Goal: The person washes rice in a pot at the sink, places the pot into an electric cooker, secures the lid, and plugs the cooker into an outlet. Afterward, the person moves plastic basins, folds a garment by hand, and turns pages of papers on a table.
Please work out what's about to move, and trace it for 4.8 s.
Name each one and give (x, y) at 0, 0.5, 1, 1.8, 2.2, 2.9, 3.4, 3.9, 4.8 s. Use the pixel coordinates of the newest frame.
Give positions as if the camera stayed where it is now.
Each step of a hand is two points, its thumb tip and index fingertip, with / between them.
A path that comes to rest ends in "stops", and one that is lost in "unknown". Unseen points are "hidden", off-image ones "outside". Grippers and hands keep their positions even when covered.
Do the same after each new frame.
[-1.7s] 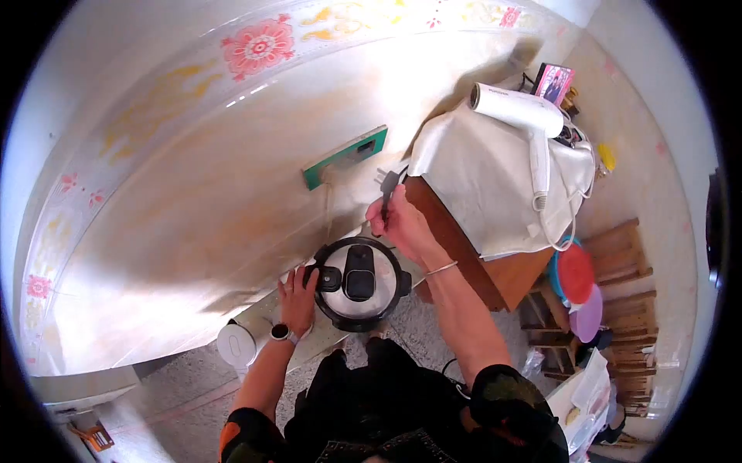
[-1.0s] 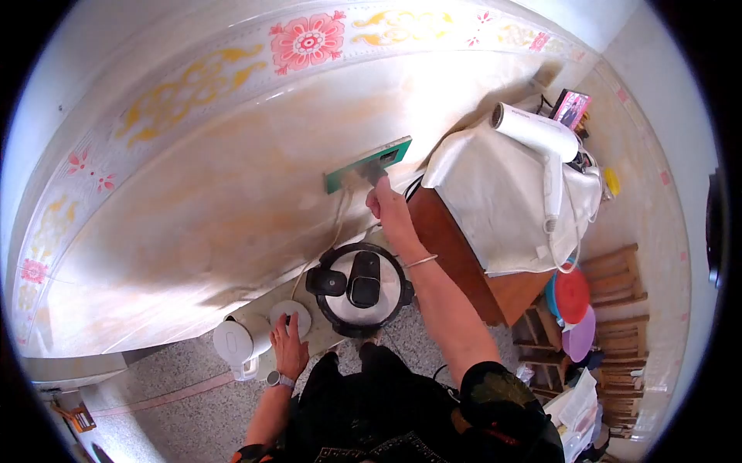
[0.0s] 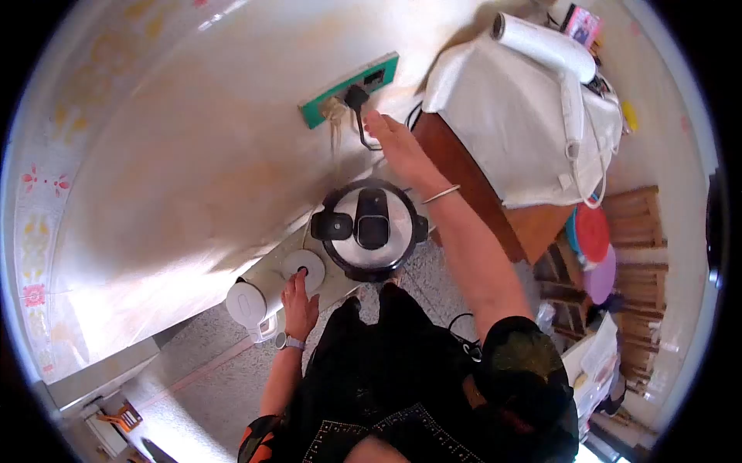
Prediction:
left hand: (316, 298)/(305, 271) (333, 298)/(332, 278) (345, 280)/(338, 268) (329, 257)/(326, 251) (329, 257)/(326, 248) (336, 286)/(334, 279) (370, 342)/(369, 336) (416, 346)/(416, 337) (401, 321)/(395, 317)
right hand: (373, 118)/(366, 135) (444, 303)/(447, 310) (420, 379)/(419, 378) (419, 401)/(419, 400) (416, 401)/(416, 399) (411, 403)/(413, 399) (424, 416)/(426, 412) (442, 427)/(441, 426) (427, 402)/(425, 403)

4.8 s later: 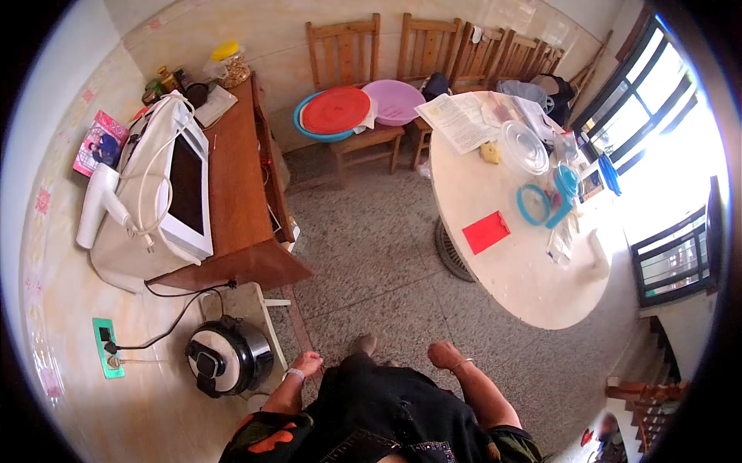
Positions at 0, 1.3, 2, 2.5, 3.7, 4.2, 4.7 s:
blue plastic basin: (328, 122) (328, 122) (328, 122) (329, 123) (336, 125) (311, 123) (301, 116)
round red plastic lid: (335, 110) (335, 110) (335, 110) (339, 119) (321, 85) (335, 90) (301, 125)
white paper sheets: (369, 113) (369, 113) (369, 113) (369, 113) (337, 78) (344, 112) (328, 107)
left hand: (321, 359)/(319, 362) (328, 220)/(326, 218) (305, 136)/(300, 140) (304, 130)/(301, 132) (303, 131)/(306, 137) (291, 140)/(291, 142) (286, 139)/(285, 141)
right hand: (430, 358)/(433, 357) (369, 188)/(374, 195) (362, 125)/(371, 133) (360, 120)/(369, 125) (330, 91)/(336, 87) (355, 86)/(360, 95) (397, 115)/(402, 125)

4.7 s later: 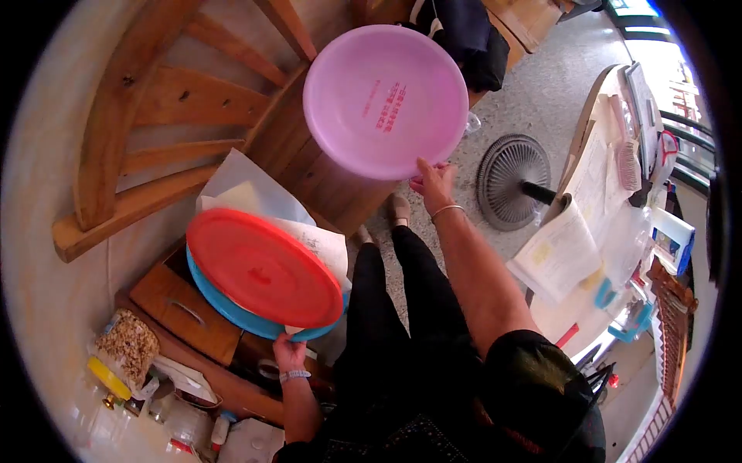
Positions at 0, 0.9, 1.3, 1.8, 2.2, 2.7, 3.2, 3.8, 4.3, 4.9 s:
blue plastic basin: (262, 284) (293, 219) (304, 201) (300, 197) (295, 184) stops
round red plastic lid: (264, 267) (306, 199) (311, 181) (307, 179) (312, 171) stops
white paper sheets: (272, 208) (346, 124) (362, 118) (356, 121) (359, 105) stops
black garment: (487, 63) (487, 63) (487, 63) (487, 63) (487, 63) (487, 63) (495, 50) (496, 57) (501, 61) (463, 33)
left hand: (288, 334)/(283, 324) (295, 288)/(290, 279) (295, 269)/(290, 258) (290, 262)/(292, 257) (270, 276)/(264, 274) (485, 124)/(481, 121) (504, 80)/(497, 55) (494, 59)/(484, 47) (504, 56)/(496, 42) (473, 13)/(466, 7)
right hand: (420, 157)/(433, 162) (373, 215)/(367, 204) (386, 233)/(379, 221) (398, 267)/(392, 259) (562, 226)/(560, 213) (581, 216)/(587, 202) (569, 220)/(575, 199) (569, 219)/(576, 197) (572, 215)/(578, 196) (592, 205)/(595, 191)

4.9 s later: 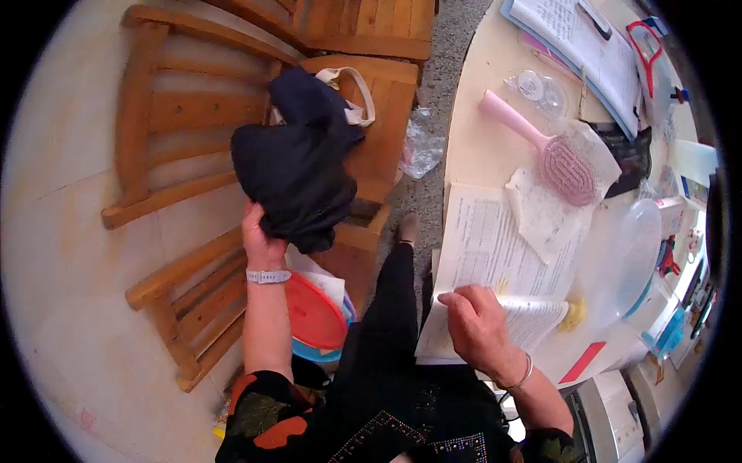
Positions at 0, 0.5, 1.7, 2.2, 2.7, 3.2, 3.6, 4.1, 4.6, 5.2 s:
black garment: (294, 183) (237, 285) (293, 361) (297, 307) (342, 278) (339, 282) (368, 270) stops
navy bag with cream handles: (315, 106) (315, 106) (315, 106) (315, 106) (315, 106) (315, 106) (315, 106) (309, 110) (305, 116) (308, 120)
left hand: (262, 201)/(265, 180) (191, 348)/(198, 310) (235, 406)/(233, 373) (260, 373)/(245, 344) (309, 337)/(288, 306) (326, 310)/(331, 286) (300, 223)/(299, 217) (342, 110)/(302, 102) (309, 132)/(291, 122) (304, 140)/(289, 129)
right hand: (454, 313)/(447, 301) (352, 312)/(363, 259) (370, 340)/(312, 335) (322, 324)/(317, 288) (336, 292)/(335, 262) (328, 290)/(333, 264) (356, 276)/(373, 254) (355, 296)/(375, 278) (366, 288)/(385, 268) (366, 286)/(385, 264)

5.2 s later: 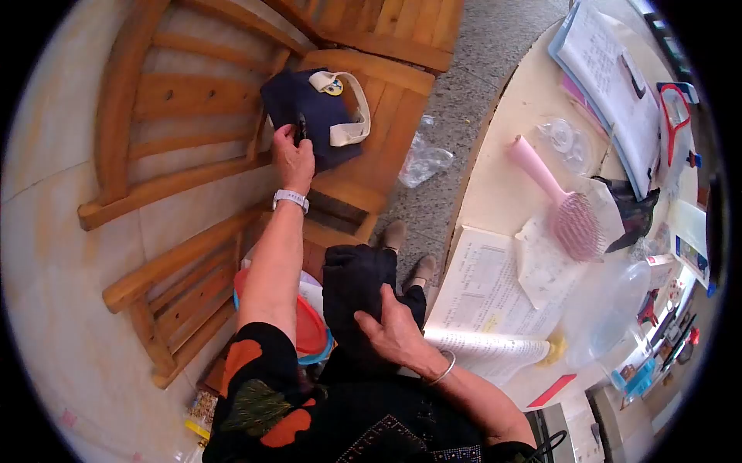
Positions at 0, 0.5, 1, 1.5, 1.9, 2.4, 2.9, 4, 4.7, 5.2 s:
black garment: (359, 295) (361, 290) (364, 288) (367, 285) (368, 283) (367, 254) (352, 235) (366, 127) stops
left hand: (304, 141)/(290, 127) (317, 125)/(304, 117) (312, 128)/(301, 121) (353, 129)/(332, 109) (310, 150)/(304, 121) (328, 281)/(356, 258) (340, 254)/(347, 230) (366, 138)/(354, 106) (368, 187)/(372, 170) (472, 403)/(481, 398)
right hand: (358, 313)/(378, 290) (358, 309)/(377, 291) (359, 307)/(379, 293) (359, 305)/(380, 289) (361, 301)/(383, 285) (360, 272)/(376, 245) (356, 266)/(379, 230) (380, 344)/(380, 311) (384, 403)/(378, 379) outside/(428, 458)

